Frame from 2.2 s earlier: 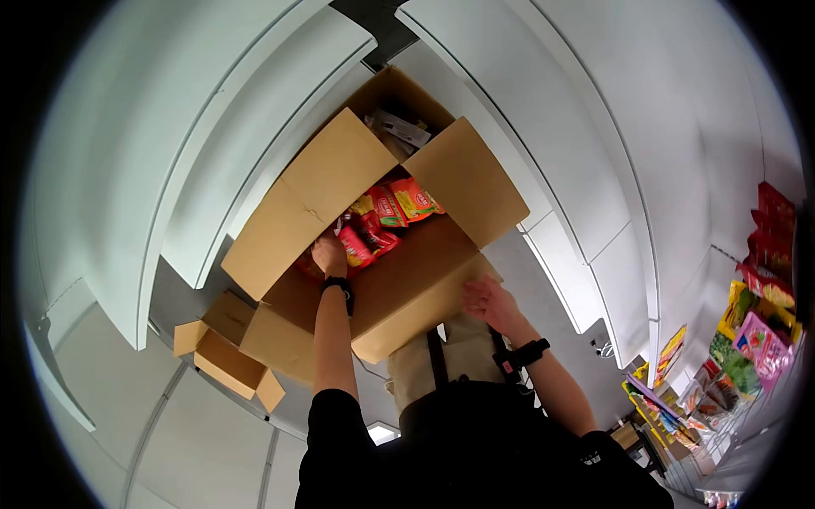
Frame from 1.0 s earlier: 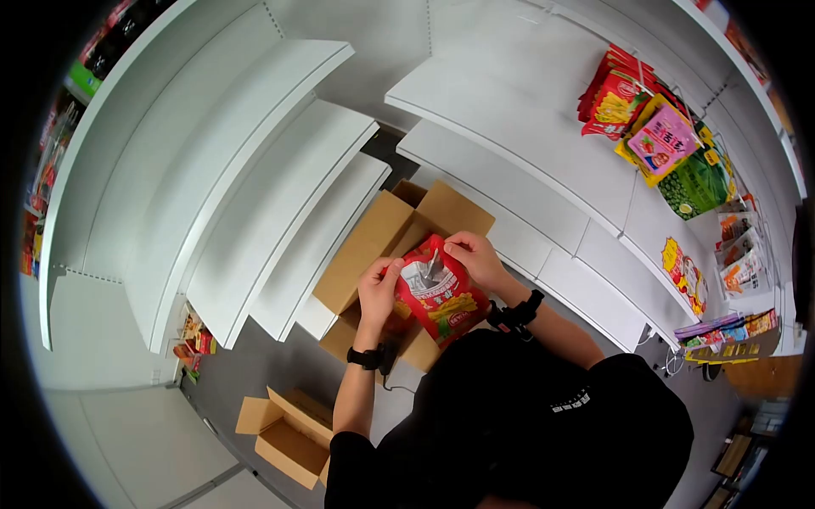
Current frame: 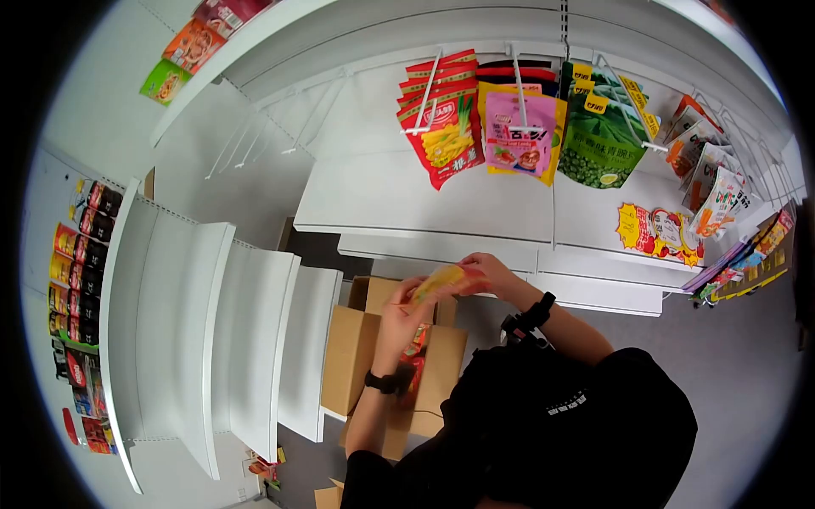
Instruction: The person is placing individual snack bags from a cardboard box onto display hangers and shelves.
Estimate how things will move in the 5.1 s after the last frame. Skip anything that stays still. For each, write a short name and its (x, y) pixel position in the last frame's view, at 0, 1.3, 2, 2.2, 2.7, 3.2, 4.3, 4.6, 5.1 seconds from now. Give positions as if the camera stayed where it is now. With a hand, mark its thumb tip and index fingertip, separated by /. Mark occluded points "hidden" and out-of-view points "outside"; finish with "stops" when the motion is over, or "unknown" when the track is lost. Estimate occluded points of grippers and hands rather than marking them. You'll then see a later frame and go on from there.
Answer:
red snack bag: (444, 281) (444, 165) (445, 151) stops
red snack bag: hidden hidden hidden (409, 371) (409, 371) (409, 371) (377, 365) (376, 360) (364, 349)
left hand: (431, 299)/(424, 282) (415, 274)/(414, 267) (364, 360)/(367, 354) (354, 386)/(358, 382) (388, 413)/(393, 414) (411, 394)/(409, 392) (380, 382)/(377, 376) (378, 398)/(371, 381) (362, 396)/(363, 388)
right hand: (461, 270)/(457, 268) (462, 150)/(455, 150) (465, 211)/(468, 211) (452, 269)/(457, 270) (424, 323)/(431, 328) (424, 338)/(431, 347) (403, 345)/(413, 355) (370, 363)/(371, 359) (359, 360)/(353, 350)

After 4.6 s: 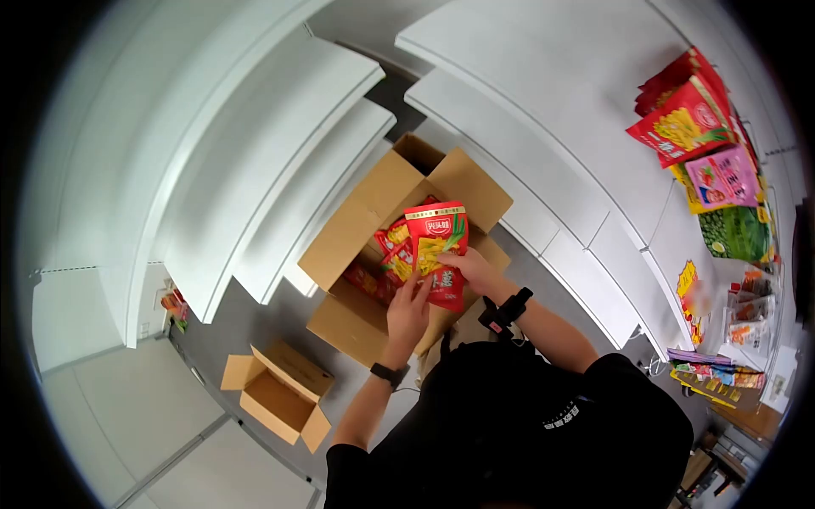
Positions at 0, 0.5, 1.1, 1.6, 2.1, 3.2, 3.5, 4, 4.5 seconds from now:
red snack bag: (438, 252) (478, 244) (585, 197) (587, 64) (575, 40) (578, 38) (581, 39) (585, 35) (596, 16)
left hand: (422, 303)/(429, 279) (438, 304)/(441, 292) (541, 240)/(544, 221) (596, 114)/(594, 108) (586, 83)/(581, 79) (583, 74)/(576, 66) (587, 75)/(578, 66) (588, 62)/(581, 59) (600, 37)/(596, 42)
right hand: (439, 255)/(433, 248) (493, 261)/(478, 238) (610, 219)/(595, 194) (662, 155)/(642, 139) (659, 149)/(641, 142) (660, 146)/(643, 142) (658, 146)/(641, 142) (657, 148)/(640, 144) (671, 160)/(654, 157)

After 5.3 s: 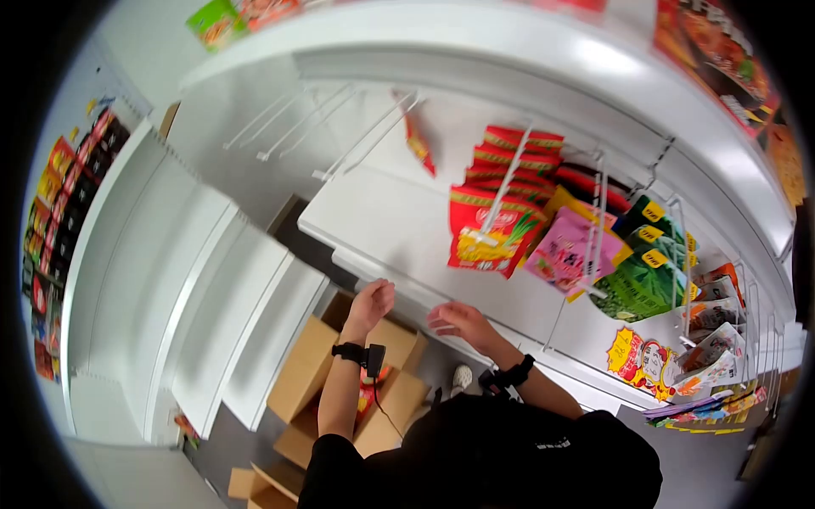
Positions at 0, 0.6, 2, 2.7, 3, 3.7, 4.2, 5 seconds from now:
red snack bag: hidden (359, 394) (359, 394) (361, 390) (360, 394) (287, 396) (301, 403) (348, 264)
left hand: (378, 282)/(384, 284) (319, 450)/(326, 447) (352, 398)/(352, 400) (355, 385)/(349, 383) (351, 396)/(348, 395) (268, 415)/(273, 405) (271, 415)/(281, 400) (323, 304)/(324, 296)
right hand: (445, 311)/(433, 315) (371, 391)/(370, 397) (390, 369)/(394, 379) (395, 373)/(396, 379) (391, 372)/(393, 378) (302, 404)/(301, 396) (312, 415)/(313, 403) (411, 314)/(407, 299)

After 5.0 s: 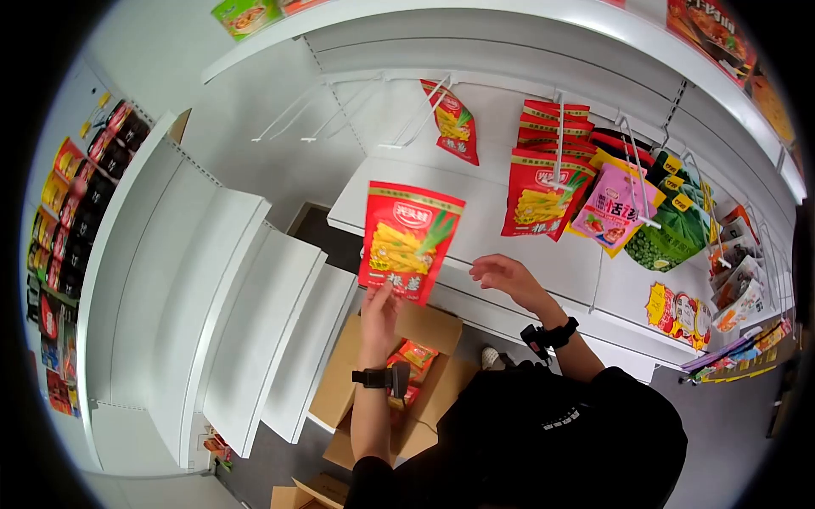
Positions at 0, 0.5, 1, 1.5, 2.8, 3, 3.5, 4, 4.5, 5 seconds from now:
red snack bag: (407, 242) (399, 210) (397, 205) (405, 202) (438, 138) (441, 137) (462, 138) stops
left hand: (387, 285)/(386, 277) (393, 251)/(396, 250) (392, 246)/(396, 243) (398, 236)/(403, 234) (432, 161)/(433, 165) (435, 156)/(436, 161) (405, 244)/(410, 247) (360, 429)/(364, 427) (377, 436)/(381, 436) (396, 388)/(394, 389)
right hand: (484, 279)/(476, 266) (486, 261)/(476, 253) (486, 257)/(476, 252) (493, 257)/(482, 253) (503, 253)/(492, 246) (505, 256)/(494, 248) (474, 284)/(462, 278) (403, 364)/(400, 366) (418, 377)/(419, 382) (432, 366)/(432, 375)

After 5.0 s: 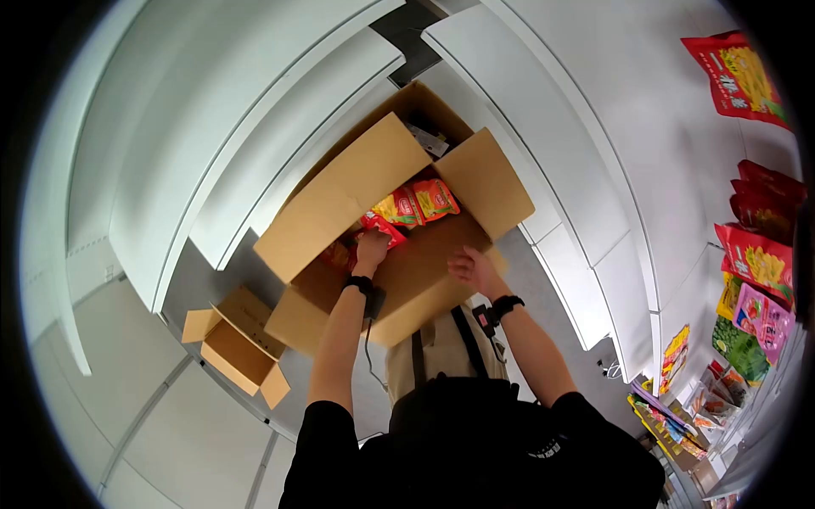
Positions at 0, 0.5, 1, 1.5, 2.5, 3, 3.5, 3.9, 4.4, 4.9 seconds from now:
red snack bag: (399, 206) (410, 217) (410, 215) (406, 215) (305, 401) (543, 393) (781, 175) (778, 159) (755, 97) hidden
left hand: (389, 241)/(384, 240) (408, 208)/(401, 197) (399, 212)/(399, 206) (406, 214)/(405, 210) (259, 467)/(280, 463) (445, 480)/(479, 455) (493, 403)/(511, 356) (421, 392)/(436, 366) (422, 393)/(438, 371) (398, 395)/(413, 372)
right hand: (465, 246)/(454, 253) (468, 246)/(454, 258) (466, 246)/(453, 259) (464, 249)/(452, 258) (367, 407)/(333, 341) (551, 390)/(540, 357) (774, 214)/(770, 186) (775, 193)/(768, 166) (752, 119)/(747, 112) (745, 92)/(742, 92)

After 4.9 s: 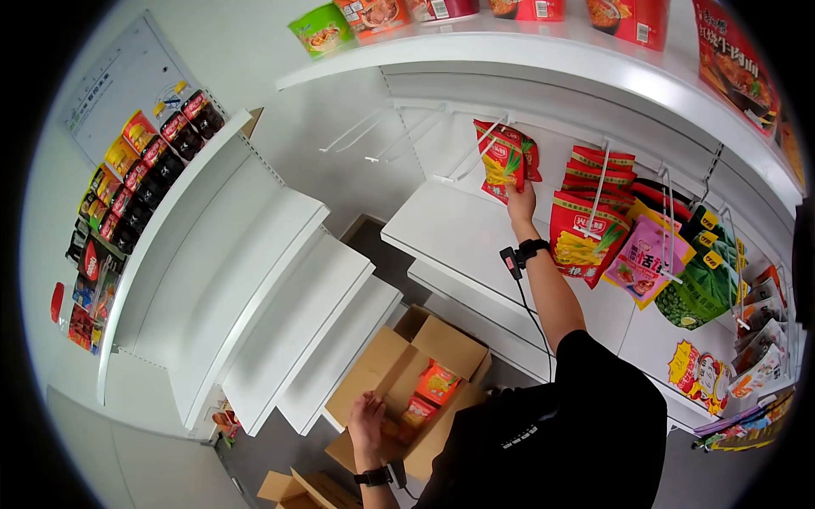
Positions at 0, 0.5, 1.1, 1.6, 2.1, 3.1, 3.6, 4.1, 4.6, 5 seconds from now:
red snack bag: (418, 412) (418, 412) (418, 412) (418, 412) (420, 410) (423, 401) (407, 412) (378, 409) (385, 413) (431, 350)
left hand: (359, 400)/(367, 395) (361, 409)/(369, 404) (370, 447)/(377, 444) (400, 429)/(404, 430) (415, 415)/(415, 417) (415, 398)/(417, 399) (389, 414)/(390, 408) (345, 423)/(353, 416) (353, 408)/(364, 402) (391, 384)/(398, 380)
right hand: (506, 181)/(514, 179) (477, 279)/(491, 274) (471, 364)/(475, 364) (463, 393)/(465, 397) (456, 393)/(459, 395) (449, 405)/(459, 398) (414, 412)/(418, 405) (396, 410)/(392, 404) (390, 414)/(388, 399) (440, 335)/(439, 332)

